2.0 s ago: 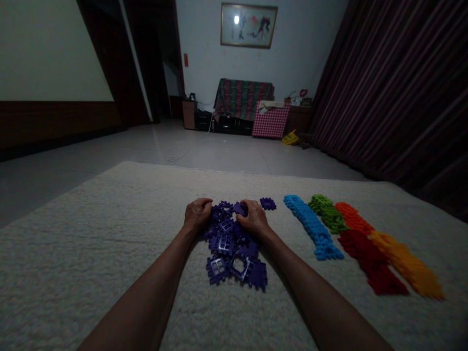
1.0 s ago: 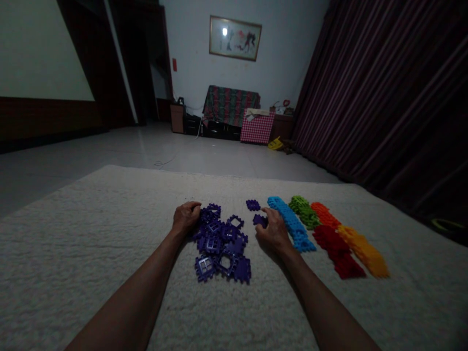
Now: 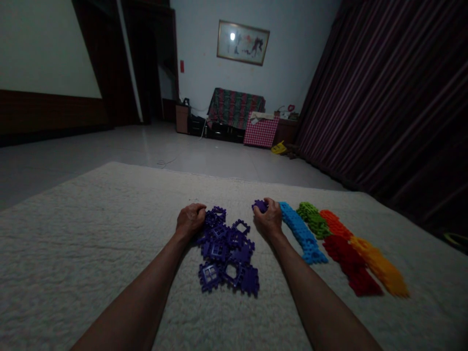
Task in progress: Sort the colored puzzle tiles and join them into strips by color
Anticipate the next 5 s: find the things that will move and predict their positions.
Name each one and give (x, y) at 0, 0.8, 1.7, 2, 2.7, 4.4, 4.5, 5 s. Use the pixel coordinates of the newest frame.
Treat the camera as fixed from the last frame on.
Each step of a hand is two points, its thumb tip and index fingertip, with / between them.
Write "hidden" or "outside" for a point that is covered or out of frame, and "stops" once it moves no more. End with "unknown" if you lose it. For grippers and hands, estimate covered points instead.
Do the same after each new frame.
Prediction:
purple open-frame puzzle tile: (241, 227) (241, 227) (245, 222) (252, 228) (251, 227) (259, 208) stops
purple window puzzle tile: (235, 238) (235, 238) (235, 238) (235, 238) (235, 238) (235, 235) (236, 227) (250, 227)
right hand: (257, 207)/(263, 200) (259, 208)/(258, 201) (252, 220)/(249, 224) (258, 223)/(256, 225) (247, 232)/(253, 225) (238, 238)/(235, 233) (240, 230)/(235, 234) (254, 220)/(256, 216)

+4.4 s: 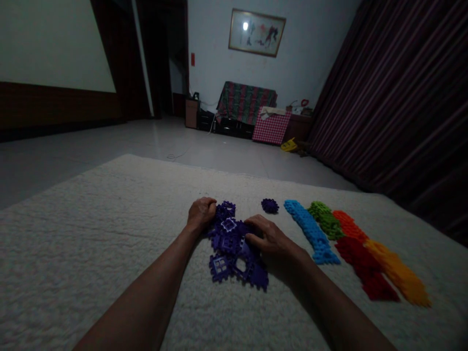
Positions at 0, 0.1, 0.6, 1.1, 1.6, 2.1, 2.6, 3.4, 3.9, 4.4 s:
purple window puzzle tile: (245, 229) (246, 222) (259, 223) (258, 222) (269, 203) stops
purple open-frame puzzle tile: hidden hidden hidden hidden (228, 208) (228, 208) (235, 210) (244, 208) (250, 220) (252, 220)
left hand: (213, 204)/(216, 203) (212, 204)/(217, 203) (213, 204)/(217, 203) (213, 204)/(216, 203) (213, 204)/(216, 203) (212, 204)/(216, 203) (227, 213)/(232, 207) (226, 216)/(234, 208) stops
right hand: (248, 233)/(245, 227) (251, 225)/(245, 229) (264, 216)/(266, 212) (253, 225)/(261, 219) (269, 206)/(272, 202) (263, 202)/(265, 198) (243, 217)/(238, 203) (252, 208)/(248, 203) (257, 216)/(252, 213) (254, 227)/(247, 214)

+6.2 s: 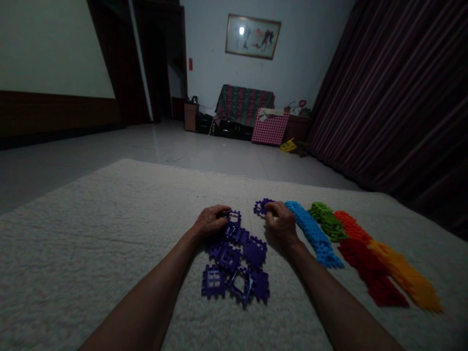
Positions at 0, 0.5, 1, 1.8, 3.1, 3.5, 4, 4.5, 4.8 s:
purple open-frame puzzle tile: (261, 208) (260, 207) (257, 204) (270, 204) stops
purple open-frame puzzle tile: (233, 217) (233, 217) (233, 217) (233, 217) (233, 217) (237, 216) (255, 221) (257, 221) (259, 223)
left hand: (224, 220)/(231, 210) (224, 220)/(232, 211) (224, 220)/(232, 212) (225, 220)/(232, 213) (225, 220)/(230, 209) (228, 222)/(236, 208) (224, 212)/(227, 204) (229, 222)/(233, 216) (231, 225)/(235, 219)
right hand: (271, 212)/(265, 209) (263, 216)/(258, 208) (261, 215)/(256, 211) (248, 224)/(251, 219) (256, 216)/(253, 213) (243, 218)/(241, 212) (261, 213)/(255, 208) (260, 220)/(256, 211) (262, 222)/(258, 213)

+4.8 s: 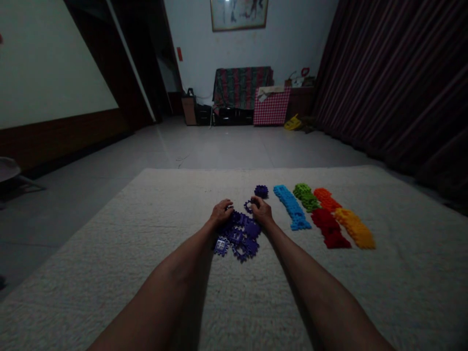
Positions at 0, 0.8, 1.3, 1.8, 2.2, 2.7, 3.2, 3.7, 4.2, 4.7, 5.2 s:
purple open-frame puzzle tile: (250, 206) (260, 208) (260, 206) (264, 196) (263, 194) stops
solid purple puzzle tile: (252, 230) (252, 230) (252, 230) (252, 230) (252, 230) (252, 230) (251, 230) (250, 229) (255, 222) (256, 225) (267, 213)
left hand: (232, 209)/(234, 205) (227, 201)/(230, 198) stops
right hand: (253, 205)/(250, 198) (259, 209)/(265, 202) (259, 209)/(261, 200) (261, 198)/(268, 191) (260, 197)/(268, 190) (257, 209)/(257, 209) (253, 238)/(246, 222) (249, 237)/(243, 222) (256, 214)/(255, 216) (258, 213)/(256, 217) (270, 209)/(269, 205)

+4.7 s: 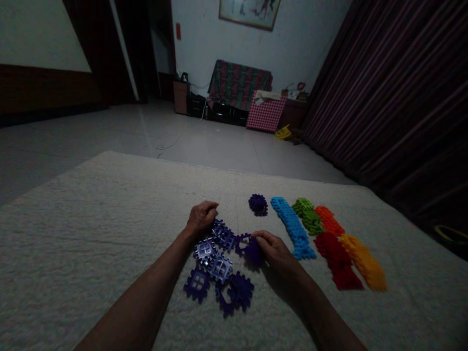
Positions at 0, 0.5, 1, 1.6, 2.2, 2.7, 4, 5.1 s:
solid purple puzzle tile: (253, 253) (267, 235) (266, 233) (262, 211) (260, 211) (260, 212) hidden hidden
purple open-frame puzzle tile: (244, 245) (244, 245) (244, 245) (244, 245) (244, 245) (244, 245) (262, 218) (261, 216)
right hand: (256, 235)/(251, 238) (271, 230)/(268, 223) (265, 238)/(265, 224) (258, 215)/(270, 203) (260, 218)/(267, 209) (250, 253)/(240, 247) (255, 217)/(266, 203) (235, 248)/(231, 232)

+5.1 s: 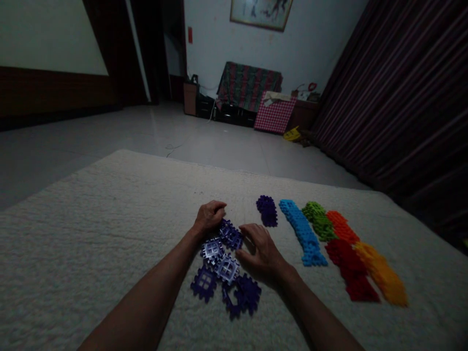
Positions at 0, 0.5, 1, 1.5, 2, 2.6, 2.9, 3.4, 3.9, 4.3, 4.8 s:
solid purple puzzle tile: hidden (242, 231) (258, 239) (251, 242) (266, 223) (271, 221) (269, 221) (269, 221) (269, 221) (269, 221) hidden
purple window puzzle tile: (233, 239) (233, 239) (233, 239) (233, 239) (233, 239) (233, 239) (233, 239) (233, 234) (248, 242) (248, 240) (270, 224)
left hand: (223, 210)/(228, 207) (225, 222)/(235, 219) (224, 222)/(234, 219) (224, 221)/(233, 218) (224, 221)/(233, 216) (224, 221)/(233, 217) (225, 221)/(233, 218) (225, 218)/(233, 215) (226, 218)/(233, 216) (223, 208)/(227, 207) (224, 208)/(227, 207)
right hand: (242, 250)/(239, 232) (247, 240)/(247, 223) (263, 230)/(257, 223) (254, 232)/(257, 223) (261, 229)/(269, 215) (266, 224)/(277, 212) (261, 227)/(262, 217) (238, 241)/(236, 232) (251, 230)/(255, 244) (250, 240)/(250, 228) (264, 226)/(273, 214)

